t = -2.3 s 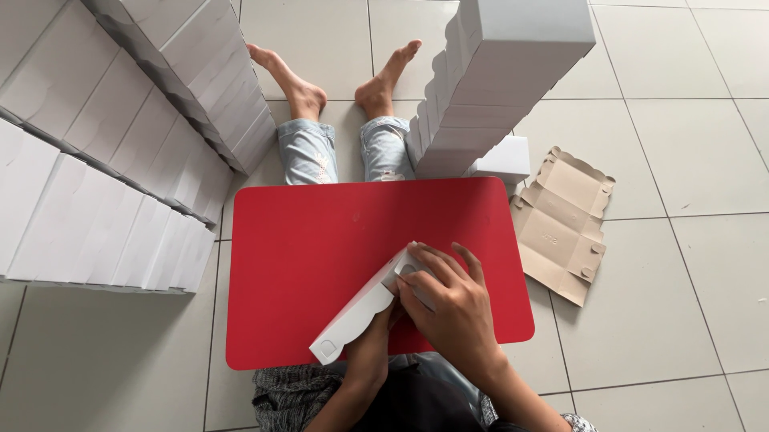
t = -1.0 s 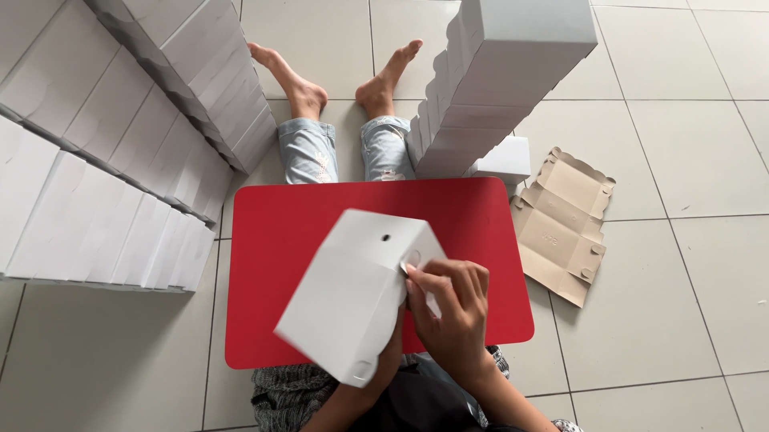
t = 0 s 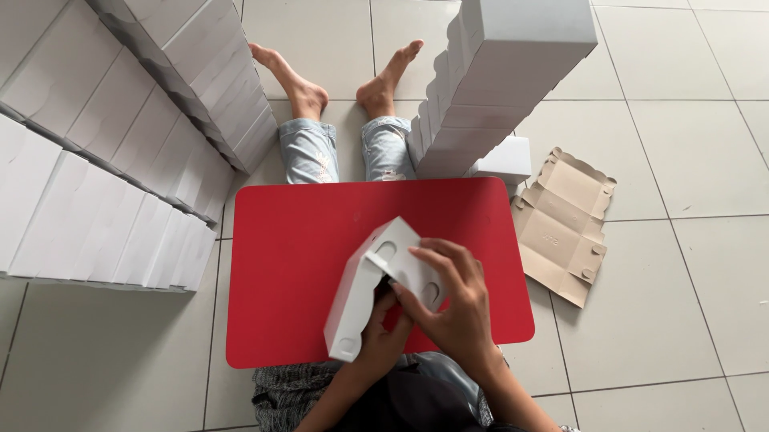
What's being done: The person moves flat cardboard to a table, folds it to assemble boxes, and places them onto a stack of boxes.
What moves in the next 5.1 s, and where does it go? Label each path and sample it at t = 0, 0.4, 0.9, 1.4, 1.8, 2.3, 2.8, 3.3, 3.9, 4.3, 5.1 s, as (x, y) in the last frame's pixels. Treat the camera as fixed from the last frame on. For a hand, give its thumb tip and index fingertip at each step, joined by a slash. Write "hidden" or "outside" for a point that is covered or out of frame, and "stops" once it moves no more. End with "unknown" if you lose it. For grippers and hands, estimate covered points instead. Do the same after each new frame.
white cardboard box: (382, 282) (378, 274) (369, 267) (367, 264) (367, 263) (372, 261) (366, 261) (365, 262) (374, 261) (426, 262) (415, 299)
left hand: (412, 304)/(411, 278) (407, 293)/(419, 283) (400, 287)/(416, 286) (402, 290)/(410, 272) (400, 291)/(407, 274) (403, 293)/(404, 280) (395, 285)/(404, 273) (394, 286)/(401, 277) (394, 287)/(400, 264) (256, 283)/(254, 245) (398, 304)/(367, 229)
right hand: (397, 284)/(413, 252) (409, 291)/(426, 288) (404, 285)/(414, 293) (400, 287)/(414, 302) (404, 289)/(412, 304) (410, 286)/(419, 295) (405, 279)/(415, 287) (406, 282)/(411, 295) (404, 294)/(429, 257) (530, 240)/(511, 237) (425, 283)/(438, 233)

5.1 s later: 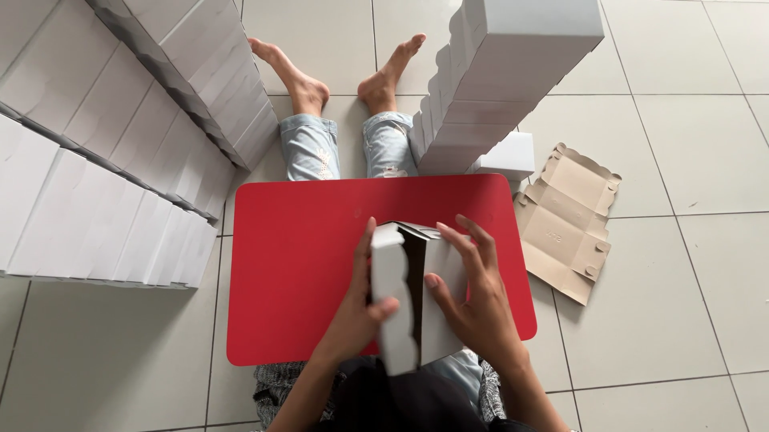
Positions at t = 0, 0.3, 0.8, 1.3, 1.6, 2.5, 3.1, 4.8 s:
white cardboard box: (417, 294) (408, 291) (421, 277) (404, 266) (394, 265) (406, 274) (373, 274) hidden
left hand: (399, 299)/(369, 224) (330, 286)/(374, 277) (402, 288)/(378, 223) (379, 264)/(368, 221) (386, 264)/(371, 212) (409, 287)/(397, 224) (418, 323)/(425, 261) outside/(459, 2)
right hand: (426, 278)/(440, 228) (462, 269)/(479, 215) (413, 289)/(454, 219) (412, 327)/(404, 273) (424, 344)/(398, 267) (442, 271)/(429, 254) (419, 278)/(443, 248) unknown

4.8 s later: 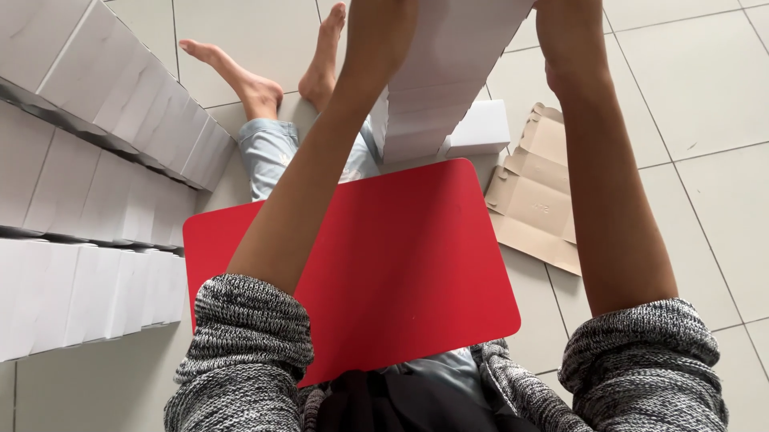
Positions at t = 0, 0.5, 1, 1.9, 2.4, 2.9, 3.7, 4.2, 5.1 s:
white and brown cardboard box blank: (537, 192) (537, 192) (554, 183) (556, 208) (605, 233) (649, 205) (370, 206) (314, 282) (329, 311)
flat brown cardboard blank: hidden hidden hidden (621, 204) (694, 211) (575, 264) stops
left hand: outside (509, 145)/(454, 68) (511, 228)/(519, 223) (576, 166)/(585, 168) (610, 156)/(635, 148) (495, 200)/(565, 163) (37, 318)/(75, 313) (299, 383)/(296, 350) (303, 417)/(306, 397)

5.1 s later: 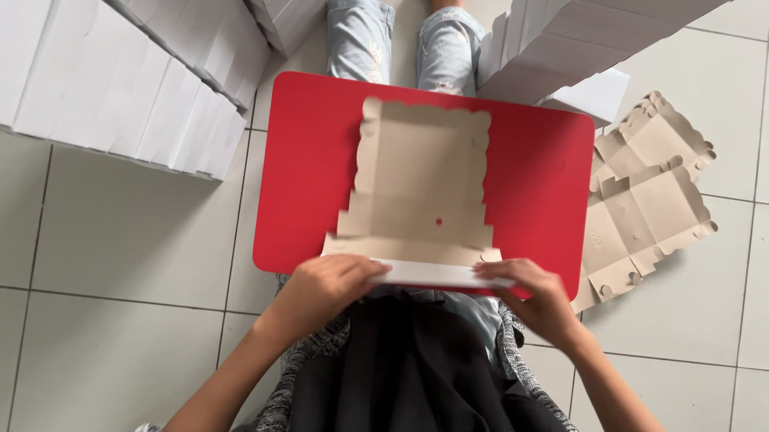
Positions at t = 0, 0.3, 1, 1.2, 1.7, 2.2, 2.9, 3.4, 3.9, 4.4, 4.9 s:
white and brown cardboard box blank: (421, 198) (428, 205) (418, 205) (420, 207) (426, 215) (462, 212) (481, 250) (474, 235) (459, 228) (472, 227) (494, 271)
left hand: (375, 280)/(384, 264) (410, 214)/(403, 165) (435, 207)/(421, 155) (436, 208)/(415, 154) (430, 208)/(419, 163) (418, 168)/(427, 160) (529, 266)/(513, 260) (509, 265)/(517, 259) (512, 279)/(519, 265) (483, 283)/(476, 293) (442, 293)/(466, 274)
right hand: (486, 286)/(477, 276) (473, 230)/(499, 192) (424, 164)/(433, 151) (443, 183)/(436, 158) (457, 205)/(449, 181) (522, 208)/(529, 201) (552, 270)/(550, 280) (532, 278)/(537, 291) (520, 272)/(527, 285) (583, 244)/(582, 227) (556, 259)/(549, 248)

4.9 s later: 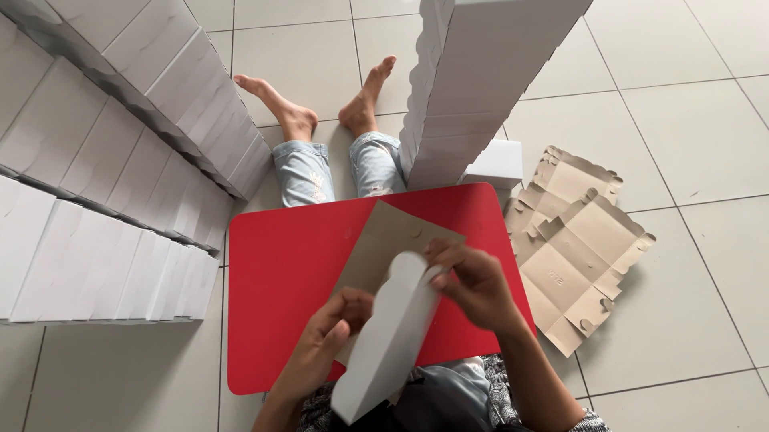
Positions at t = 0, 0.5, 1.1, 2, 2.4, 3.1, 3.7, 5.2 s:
white and brown cardboard box blank: (394, 300) (395, 300) (376, 280) (378, 270) (378, 267) (363, 251) (380, 245) (348, 274)
left hand: (347, 322)/(379, 310) (380, 310)/(358, 328) (403, 338)/(399, 285) (404, 345)/(392, 270) (408, 350)/(407, 282) (368, 335)/(379, 323) (415, 304)/(413, 280) (366, 304)/(379, 285)
right hand: (437, 278)/(435, 272) (408, 310)/(404, 307) (418, 287)/(413, 288) (416, 288)/(409, 296) (414, 306)/(411, 304) (377, 348)/(378, 340) (481, 220)/(499, 202) (421, 305)/(434, 299)

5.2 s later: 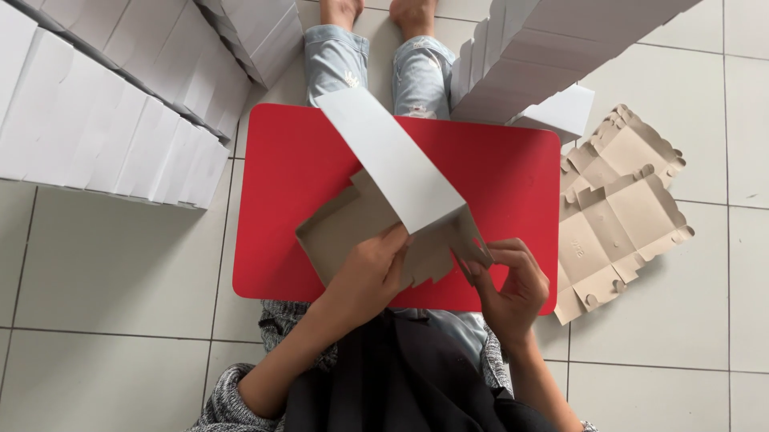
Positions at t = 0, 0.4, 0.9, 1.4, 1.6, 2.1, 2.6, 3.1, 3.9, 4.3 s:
white and brown cardboard box blank: (390, 204) (386, 197) (370, 199) (398, 217) (398, 222) (370, 229) (370, 217) (369, 209) (385, 201) (327, 162)
left hand: (404, 242)/(423, 224) (420, 245)/(434, 241) (422, 258)/(442, 231) (433, 283)/(438, 204) (446, 288)/(435, 218) (430, 251)/(431, 233) (421, 235)/(418, 211) (418, 230)/(418, 212) (401, 254)/(416, 228) (403, 242)/(395, 235)
right hand: (468, 258)/(482, 254) (447, 253)/(450, 254) (437, 242)/(444, 244) (436, 243)/(498, 199) (445, 234)/(505, 197) (433, 243)/(449, 234) (447, 241)/(444, 238) (438, 239)/(436, 238) (430, 239)/(430, 246) (453, 248)/(458, 207)

